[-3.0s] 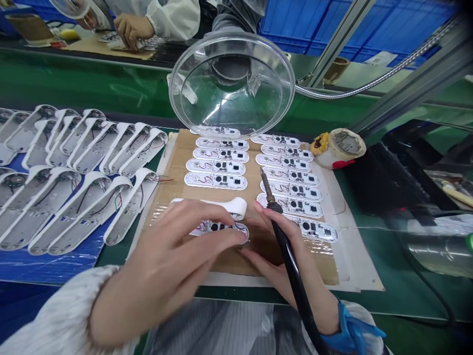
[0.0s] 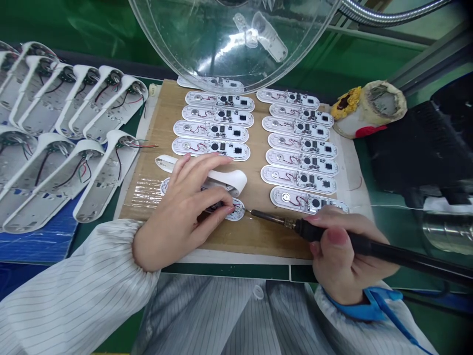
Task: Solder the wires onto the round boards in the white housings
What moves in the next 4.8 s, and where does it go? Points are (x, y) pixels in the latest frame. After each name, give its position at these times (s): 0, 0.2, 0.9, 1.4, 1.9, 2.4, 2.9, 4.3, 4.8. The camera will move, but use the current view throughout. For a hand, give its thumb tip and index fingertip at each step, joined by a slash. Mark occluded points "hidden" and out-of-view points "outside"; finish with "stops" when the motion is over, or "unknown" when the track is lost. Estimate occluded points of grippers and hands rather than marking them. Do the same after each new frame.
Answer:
black soldering iron: (354, 244) (351, 242) (343, 248) (344, 245) (374, 250) (439, 229) hidden (342, 232) (346, 241)
white oval circuit board plate: (203, 201) (203, 201) (202, 200) (202, 200) (202, 200) (205, 202) (215, 199) (203, 200) (203, 201)
left hand: (227, 201)/(229, 210) (229, 200)/(229, 209) (228, 201)/(229, 211) (227, 206)/(228, 214) (230, 205)/(227, 216) (215, 212)/(234, 206) (227, 204)/(238, 204) (227, 202)/(229, 212) (228, 200)/(227, 210)

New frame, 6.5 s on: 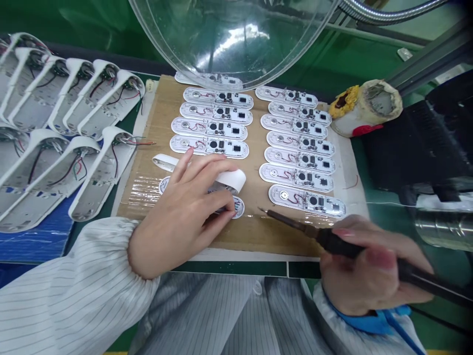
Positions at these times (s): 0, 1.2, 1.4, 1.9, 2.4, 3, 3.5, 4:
black soldering iron: (370, 256) (313, 235) (288, 230) (285, 231) (284, 230) (359, 246) (346, 245) (351, 255)
left hand: (232, 203)/(227, 215) (218, 203)/(225, 199) (225, 204)/(234, 199) (236, 196)/(244, 205) (233, 201)/(235, 207) (228, 204)/(227, 213) (232, 203)/(231, 214) (233, 202)/(229, 211)
right hand: (372, 247)/(324, 233) (253, 224)/(290, 181) (241, 223)/(266, 177) (239, 217)/(263, 172) (238, 217)/(261, 173) (344, 225)/(316, 222) (333, 227)/(306, 225) (326, 238)/(304, 232)

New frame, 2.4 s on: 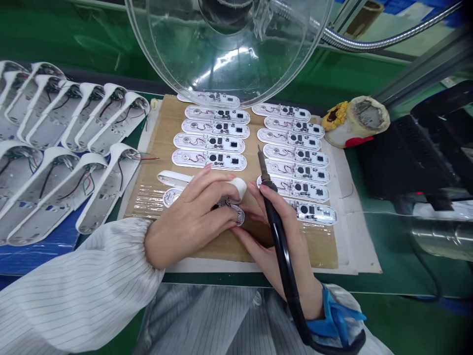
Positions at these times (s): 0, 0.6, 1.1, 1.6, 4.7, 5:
black soldering iron: (281, 242) (351, 258) (339, 257) (344, 267) (285, 244) (239, 249)
white oval circuit board plate: (205, 207) (204, 209) (204, 207) (204, 207) (218, 71) (218, 71)
white plastic housing with wires: (205, 184) (206, 182) (206, 180) (206, 181) (203, 77) (203, 77)
white plastic housing with wires: (120, 123) (120, 123) (120, 123) (120, 123) (252, 260) (200, 240)
left hand: (232, 213)/(234, 218) (227, 215)/(227, 224) (231, 214)/(231, 225) (232, 214)/(229, 222) (221, 256)/(222, 255) (151, 192)/(164, 198)
right hand: (238, 228)/(257, 187) (337, 238)/(311, 234) (326, 239)/(301, 237) (320, 250)/(300, 244) (253, 245)/(261, 210) (201, 279)/(222, 228)

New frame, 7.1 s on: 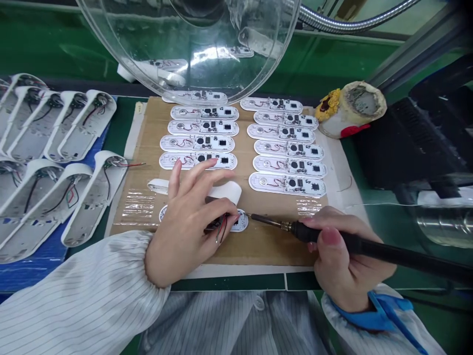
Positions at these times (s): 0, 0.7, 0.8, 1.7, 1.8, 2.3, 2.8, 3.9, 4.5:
black soldering iron: (347, 243) (350, 248) (349, 246) (380, 242) (384, 242) (276, 248) (293, 253) (338, 252) (354, 250)
white oval circuit board plate: (205, 218) (204, 219) (204, 218) (203, 219) (203, 220) (196, 217) stops
left hand: (228, 209)/(232, 221) (230, 210)/(231, 221) (230, 210)/(232, 221) (227, 208)/(233, 220) (226, 208)/(234, 219) (227, 232)/(232, 232) (220, 219)/(226, 224) (224, 219)/(224, 227) (221, 217)/(228, 224)

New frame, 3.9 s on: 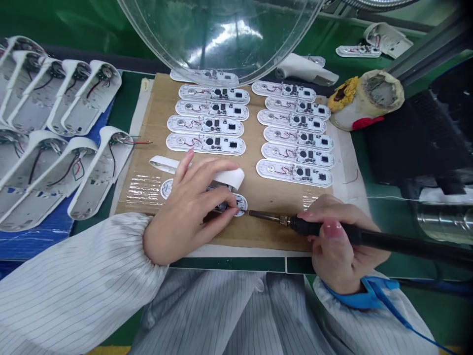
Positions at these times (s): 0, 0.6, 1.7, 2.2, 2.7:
black soldering iron: (347, 234) (365, 232) (380, 226) outside (416, 167)
left hand: (231, 202)/(230, 210) (229, 200)/(234, 207) (229, 199)/(230, 206) (208, 234)/(228, 225) unknown
right hand: (318, 218)/(302, 219) (351, 213)/(323, 217) (379, 209)/(349, 210) outside (408, 130)/(395, 116)

